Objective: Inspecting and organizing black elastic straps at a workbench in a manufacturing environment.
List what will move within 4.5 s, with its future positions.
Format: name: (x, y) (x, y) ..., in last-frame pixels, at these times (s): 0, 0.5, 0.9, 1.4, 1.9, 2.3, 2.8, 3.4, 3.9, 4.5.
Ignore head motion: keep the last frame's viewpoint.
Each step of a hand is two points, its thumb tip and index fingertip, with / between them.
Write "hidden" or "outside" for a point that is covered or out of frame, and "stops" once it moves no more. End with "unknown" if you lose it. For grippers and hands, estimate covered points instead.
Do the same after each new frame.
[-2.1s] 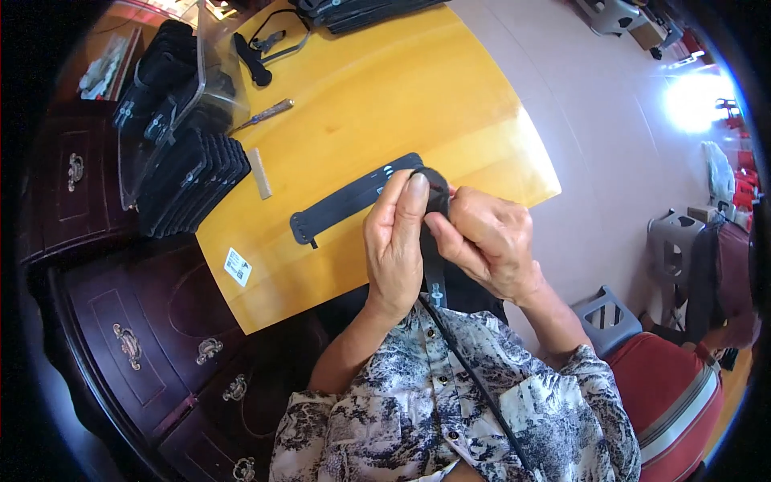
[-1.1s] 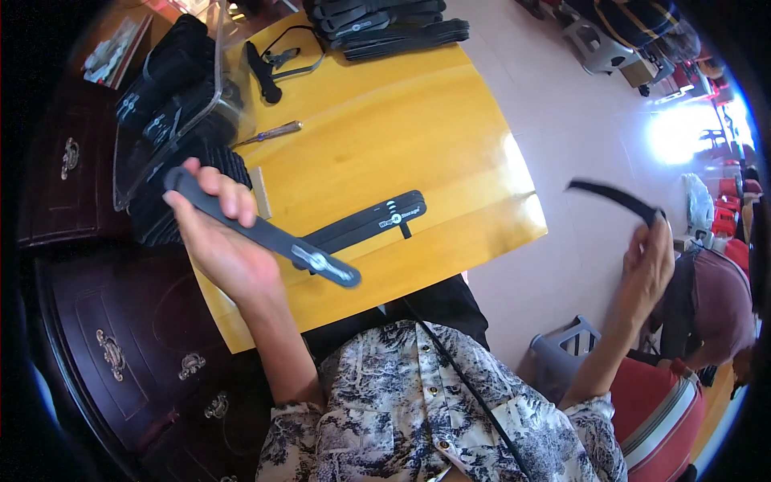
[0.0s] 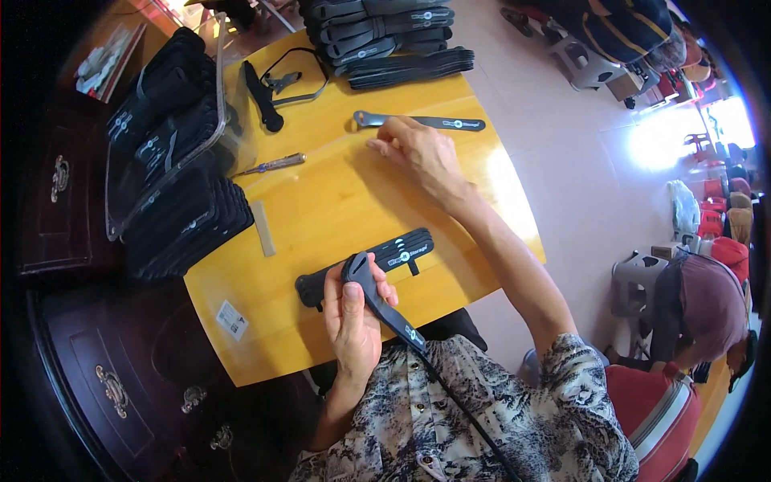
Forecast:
black strap stack with white logo: (385, 313) (410, 326) (424, 334) (422, 343) (417, 330) (421, 301) (435, 323) (518, 284) (489, 259) (463, 246)
left hand: (346, 282)/(360, 257) (388, 294)/(393, 274) (396, 294)/(416, 285) (399, 294)/(424, 297) (413, 306)/(415, 290) (423, 309)/(414, 282) (447, 331)/(441, 301) (522, 349)/(543, 328) (482, 317)/(478, 293) (457, 320)/(455, 291)
right hand: (374, 143)/(390, 145) (420, 287)/(421, 265) (432, 296)/(437, 284) (437, 288)/(444, 280) (429, 299)/(435, 288) (447, 292)/(441, 288) (474, 297)/(463, 304) (538, 358)/(536, 357) (485, 340)/(474, 346) (479, 311)/(470, 306)

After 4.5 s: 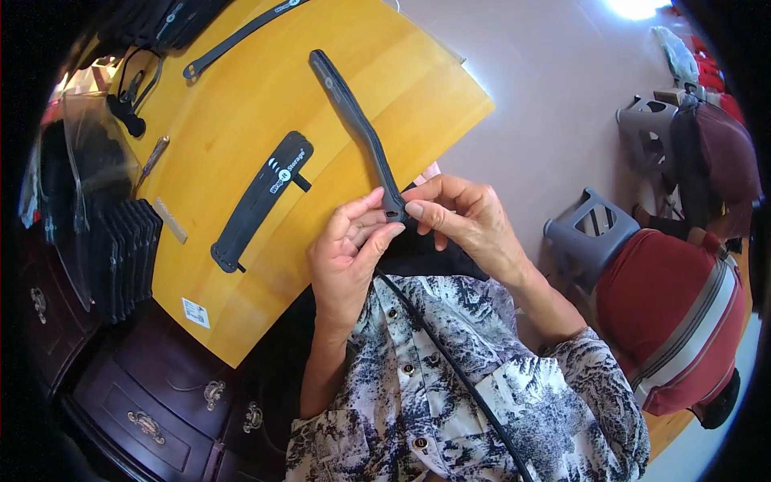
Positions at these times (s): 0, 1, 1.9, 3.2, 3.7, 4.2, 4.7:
black strap stack with white logo: (363, 130) (357, 131) (348, 128) (362, 109) (345, 113) (346, 102) (353, 93)
left hand: (395, 227)/(379, 190) (382, 222)/(369, 209) (375, 227)/(369, 221) (370, 212)/(364, 211) (370, 214)/(362, 203) (369, 202)/(368, 193) (373, 197)/(377, 181)
right hand: (415, 207)/(408, 203) (398, 217)/(399, 207) (396, 227)/(401, 209) (401, 212)/(398, 195) (400, 213)/(399, 190) (395, 199)/(398, 175) (399, 197)/(411, 173)

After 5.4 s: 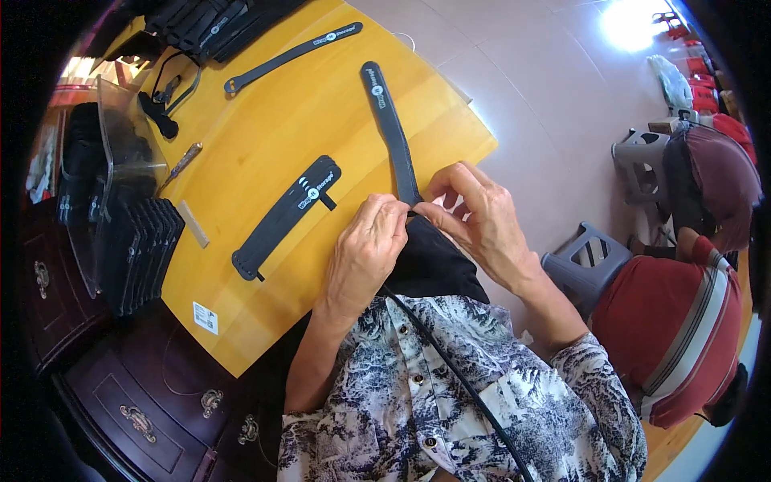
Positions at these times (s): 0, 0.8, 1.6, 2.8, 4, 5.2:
black strap stack with white logo: (394, 135) (413, 132) (414, 117) (406, 146) (445, 143) (340, 143)
left hand: (401, 219)/(401, 208) (397, 216)/(394, 208) (390, 214)/(385, 201) (372, 217)/(382, 229) (399, 181)/(417, 211) (294, 294)/(304, 268)
right hand: (426, 215)/(437, 200) (414, 215)/(421, 208) (408, 204)/(414, 197) (383, 213)/(392, 214) (416, 191)/(429, 187) (631, 84)/(620, 84)

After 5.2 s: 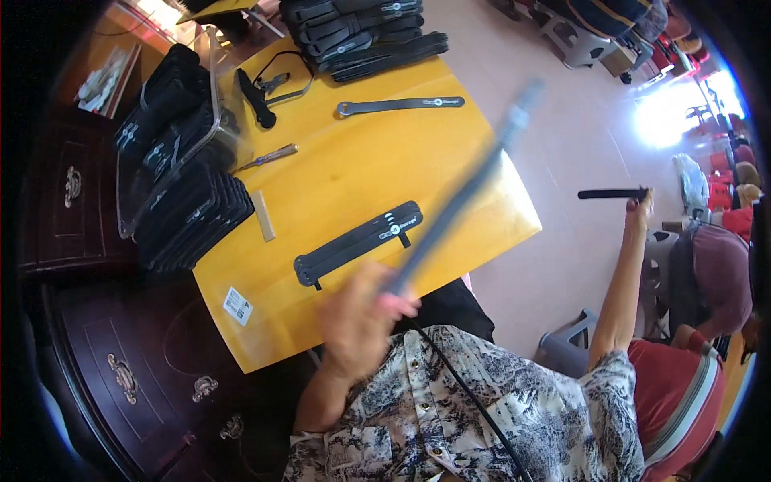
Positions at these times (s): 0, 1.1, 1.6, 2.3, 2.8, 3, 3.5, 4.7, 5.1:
black strap stack with white logo: (458, 202) (275, 178) stops
black strap with white logo: (612, 194) (561, 205) (508, 205) (521, 222) (510, 221) (511, 231) (508, 233) (500, 240) (502, 234)
left hand: (398, 302)/(401, 285) (257, 230)/(243, 221) (472, 261)/(476, 250) (466, 252)/(467, 239) (452, 240)/(454, 237) (450, 239)/(451, 237) (448, 241)/(448, 234) (447, 238)/(444, 233) (443, 233)/(440, 231)
right hand: (654, 188)/(645, 187) (575, 251)/(580, 230) (486, 251)/(498, 244) (490, 248)/(491, 241) (472, 243)/(475, 234) (472, 241)/(473, 233) (467, 240)/(468, 234) (459, 236)/(458, 235) (458, 235)/(462, 235)

